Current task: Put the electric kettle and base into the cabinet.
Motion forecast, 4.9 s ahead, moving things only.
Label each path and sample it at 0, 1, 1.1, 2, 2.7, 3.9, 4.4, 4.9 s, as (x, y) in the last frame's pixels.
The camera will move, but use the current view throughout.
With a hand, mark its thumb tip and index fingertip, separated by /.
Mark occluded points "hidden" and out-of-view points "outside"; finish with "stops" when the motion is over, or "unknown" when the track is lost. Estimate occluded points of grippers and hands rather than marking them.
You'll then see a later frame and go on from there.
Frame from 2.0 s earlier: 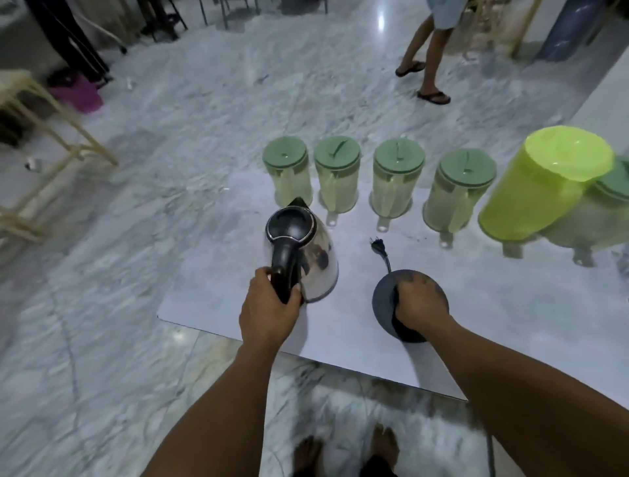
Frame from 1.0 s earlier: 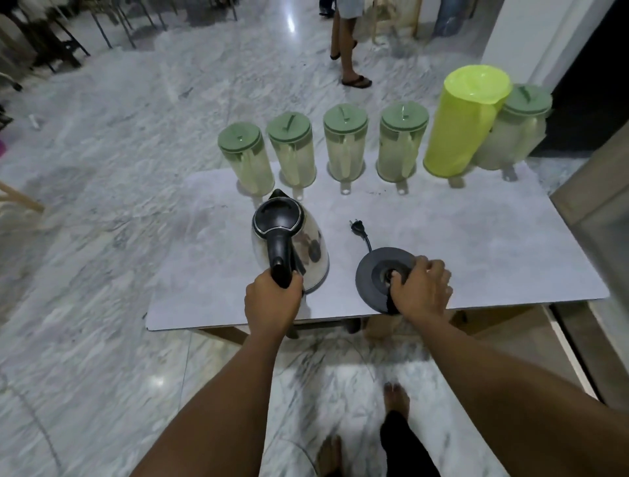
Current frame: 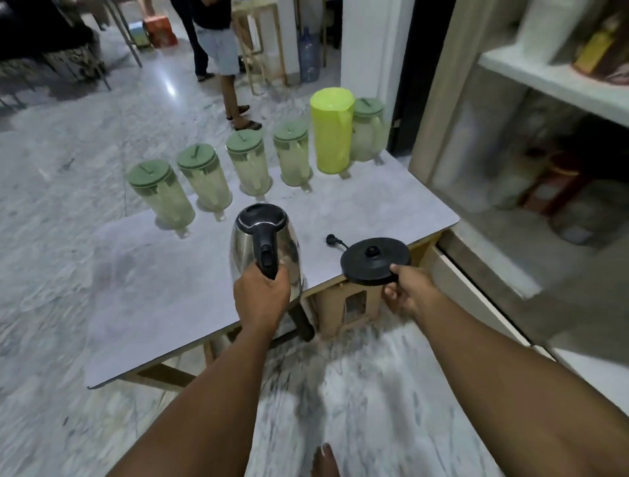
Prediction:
steel electric kettle: (265, 254) hidden hidden outside outside outside stops
round black kettle base: (374, 260) hidden hidden outside outside outside stops

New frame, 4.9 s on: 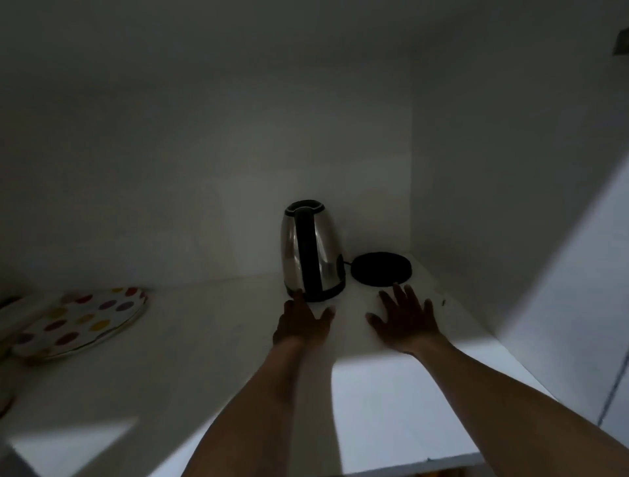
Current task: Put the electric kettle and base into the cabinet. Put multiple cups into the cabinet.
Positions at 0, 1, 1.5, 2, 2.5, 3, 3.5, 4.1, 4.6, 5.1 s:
steel electric kettle: (313, 251) (363, 215) (373, 227) (378, 227) (385, 230) (379, 228) stops
left hand: (334, 303)/(299, 287) (369, 211)/(362, 211) (377, 225)/(370, 222) (395, 222)/(378, 221) (405, 224)/(382, 225) (396, 267)/(370, 262) (390, 408)/(350, 359) unknown
right hand: (370, 312)/(382, 287) (368, 292)/(384, 271) (375, 300)/(385, 281) (377, 304)/(387, 282) (378, 303)/(387, 283) (388, 310)/(391, 295) (419, 448)/(419, 403) unknown

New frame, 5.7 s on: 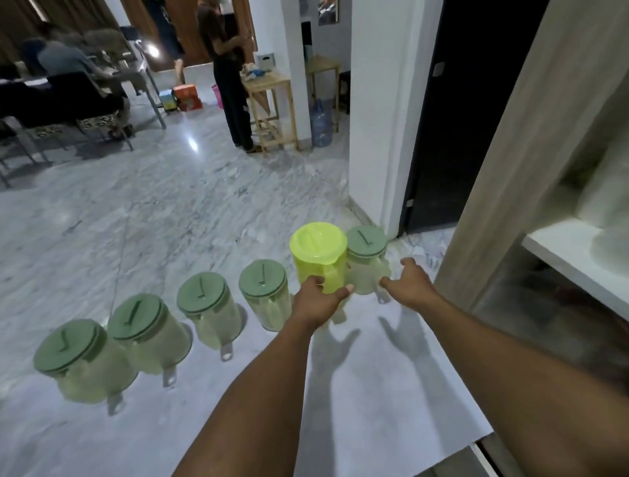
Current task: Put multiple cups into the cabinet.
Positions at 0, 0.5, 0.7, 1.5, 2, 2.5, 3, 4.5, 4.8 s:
tall lime-yellow pitcher: (319, 260) (317, 269) (322, 307) outside hidden hidden hidden hidden hidden
clear jug with green lid: (367, 259) (368, 268) (393, 298) hidden hidden hidden hidden hidden hidden
left hand: (355, 285)/(325, 281) (332, 278)/(328, 286) (330, 273)/(328, 276) unknown
right hand: (380, 280)/(404, 261) (372, 269)/(377, 274) (392, 275)/(397, 277) unknown

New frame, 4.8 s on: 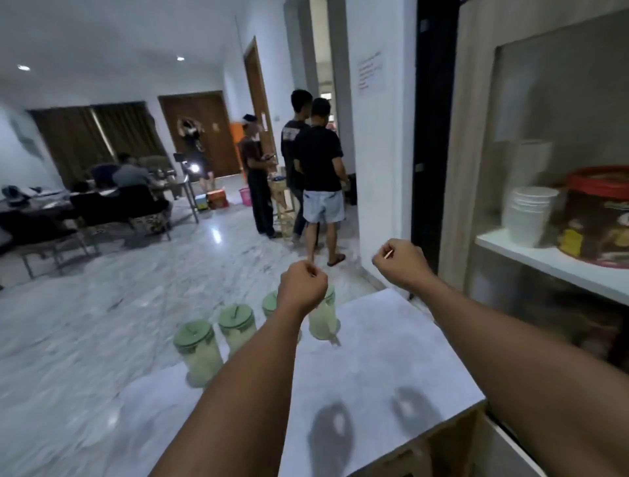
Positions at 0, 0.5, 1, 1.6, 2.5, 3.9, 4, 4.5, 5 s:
clear jug with green lid: (323, 313) (317, 300) (333, 313) (500, 376) hidden outside stops
clear jug with green lid: (273, 307) (279, 307) (286, 321) (394, 380) hidden outside stops
left hand: (321, 273)/(325, 280) (290, 322)/(272, 331) (293, 307)/(287, 317) (408, 327)/(399, 333) unknown
right hand: (375, 258)/(380, 264) (316, 315)/(328, 318) (330, 304)/(334, 308) (484, 338)/(494, 338) unknown

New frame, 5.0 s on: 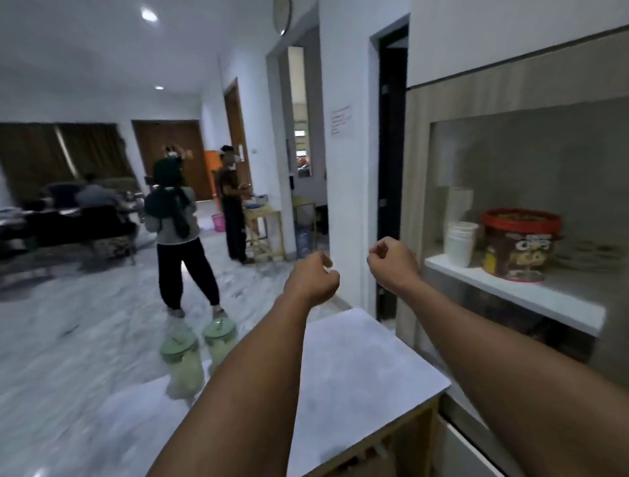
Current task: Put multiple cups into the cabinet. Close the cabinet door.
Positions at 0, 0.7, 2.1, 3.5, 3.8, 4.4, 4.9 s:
clear jug with green lid: (221, 341) (218, 341) (603, 377) outside outside stops
clear jug with green lid: (183, 362) (178, 359) (468, 352) outside outside outside hidden
left hand: (335, 273)/(332, 265) (191, 365)/(173, 374) (500, 292)/(489, 312) outside outside unknown
right hand: (372, 256)/(369, 257) (216, 348)/(227, 351) (585, 332)/(601, 337) outside outside unknown

